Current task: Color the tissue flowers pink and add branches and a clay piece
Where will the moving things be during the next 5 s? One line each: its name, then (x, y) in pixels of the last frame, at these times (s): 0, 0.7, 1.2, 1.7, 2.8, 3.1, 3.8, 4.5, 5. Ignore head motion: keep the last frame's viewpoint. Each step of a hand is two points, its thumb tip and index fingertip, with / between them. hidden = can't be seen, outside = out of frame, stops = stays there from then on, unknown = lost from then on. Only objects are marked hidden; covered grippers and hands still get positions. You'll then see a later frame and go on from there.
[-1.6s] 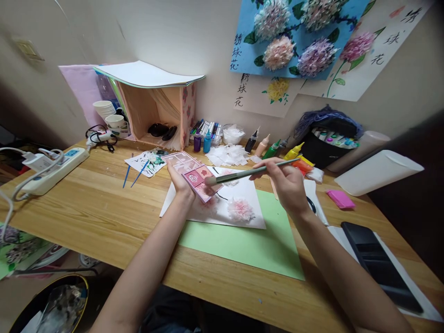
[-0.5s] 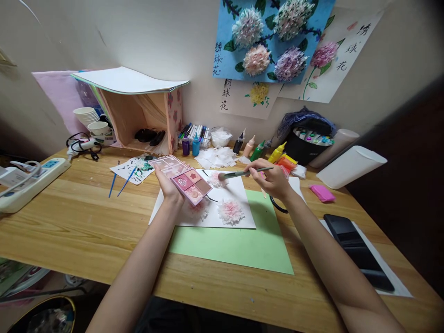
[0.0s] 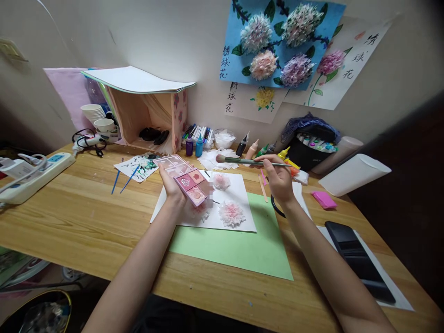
pink blush palette: (185, 178) (188, 180) (190, 181) (186, 178) (177, 174) (176, 174) (170, 173) (170, 174) (155, 173)
green makeup brush: (251, 162) (225, 186) (228, 183) (248, 167) (232, 169) (217, 173) (215, 180) (212, 184) (229, 176)
left hand: (157, 163)/(180, 159) (157, 164)/(185, 161) (160, 165)/(187, 162) (158, 162)/(181, 162) (146, 161)/(174, 158) (147, 161)/(174, 155) (141, 165)/(165, 158) (141, 167)/(166, 160) (123, 169)/(143, 157)
right hand: (264, 161)/(256, 162) (238, 185)/(225, 183) (240, 181)/(228, 182) (257, 165)/(249, 166) (245, 171)/(233, 170) (226, 175)/(216, 175) (224, 170)/(215, 181) (221, 180)/(211, 186) (238, 161)/(229, 173)

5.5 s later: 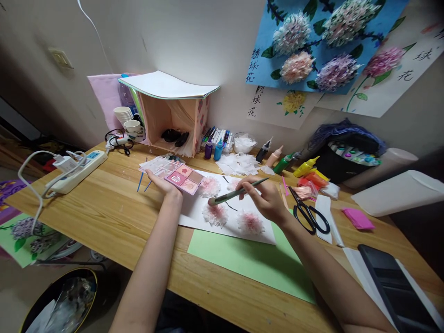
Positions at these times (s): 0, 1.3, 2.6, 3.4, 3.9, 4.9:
pink blush palette: (175, 174) hidden (177, 175) (174, 174) (174, 174) (113, 189)
green makeup brush: (237, 192) (236, 173) (234, 164) (239, 172) (238, 172) (225, 173)
right hand: (243, 185)/(238, 192) (248, 175)/(238, 173) (250, 155)/(242, 159) (247, 171)/(239, 172) (246, 170)/(239, 171) (237, 173)/(226, 170)

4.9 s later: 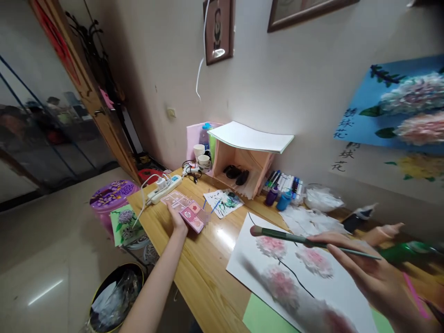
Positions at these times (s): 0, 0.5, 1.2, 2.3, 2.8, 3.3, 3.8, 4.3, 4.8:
pink blush palette: (186, 210) (196, 217) (201, 227) (183, 205) (183, 204) (188, 198) stops
green makeup brush: (309, 242) (260, 206) (247, 195) (239, 197) (203, 201) (189, 202) (191, 207) (192, 205) (193, 203)
left hand: (167, 202)/(183, 196) (188, 207)/(191, 194) (201, 249)/(208, 216) (190, 210)/(183, 196) (188, 210)/(174, 196) (188, 206)/(178, 191) (190, 210)/(180, 192) stops
right hand: (328, 250)/(312, 241) (271, 208)/(260, 203) (256, 197)/(247, 193) (245, 197)/(239, 194) (207, 208)/(197, 206) (194, 214)/(188, 213) (191, 223)/(189, 214) (193, 216)/(192, 212) (192, 213)/(193, 205)

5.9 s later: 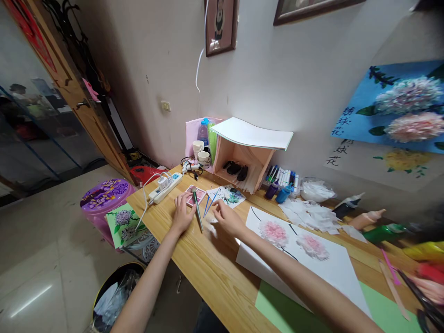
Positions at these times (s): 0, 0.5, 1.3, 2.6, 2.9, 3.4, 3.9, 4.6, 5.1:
white sheet with tissue flowers: (295, 259) (313, 264) (321, 260) (342, 260) (328, 268) (335, 271) (331, 271) (319, 260) (319, 260)
left hand: (195, 204)/(193, 194) (252, 212)/(251, 207) (267, 223)/(258, 220) (279, 223)/(272, 223) (273, 223)/(263, 221) (270, 221)/(262, 222) (269, 219)/(263, 218) (259, 217)/(258, 209) (261, 218)/(263, 209)
right hand: (214, 210)/(212, 208) (376, 259)/(372, 273) (375, 285)/(366, 285) (402, 300)/(382, 290) (382, 291)/(364, 282) outside (440, 312)/(436, 310) (302, 180)/(298, 180) (284, 177)/(280, 179)

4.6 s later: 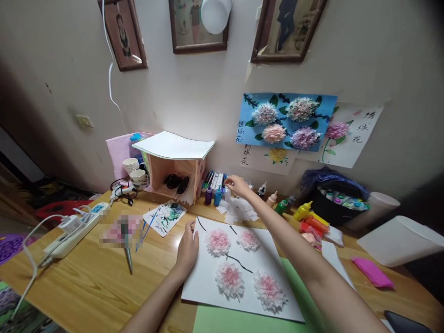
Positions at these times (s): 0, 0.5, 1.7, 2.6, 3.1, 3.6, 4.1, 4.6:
white marker pen: hidden (213, 180) (342, 310) (284, 253) (282, 254) (286, 255) (288, 255) (298, 258)
left hand: (196, 231)/(196, 223) (196, 232)/(198, 221) (298, 300)/(287, 292) (197, 232)/(192, 230) stops
right hand: (227, 184)/(225, 185) (217, 184)/(214, 187) (304, 290)/(296, 286) (266, 243)/(274, 252) (267, 243)/(274, 254) (269, 243)/(277, 255) (272, 246)/(281, 256) (284, 251)/(292, 258)

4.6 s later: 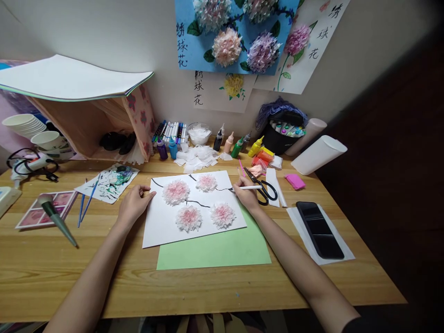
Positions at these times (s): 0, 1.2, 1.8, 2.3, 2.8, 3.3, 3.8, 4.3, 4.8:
white marker pen: (245, 188) (248, 186) (230, 190) (230, 190) (230, 190) (233, 189) (234, 189) stops
right hand: (235, 186)/(241, 189) (242, 176)/(236, 185) (216, 192)/(222, 194) (216, 193)/(222, 194) (217, 192)/(223, 194) (218, 191)/(225, 195) stops

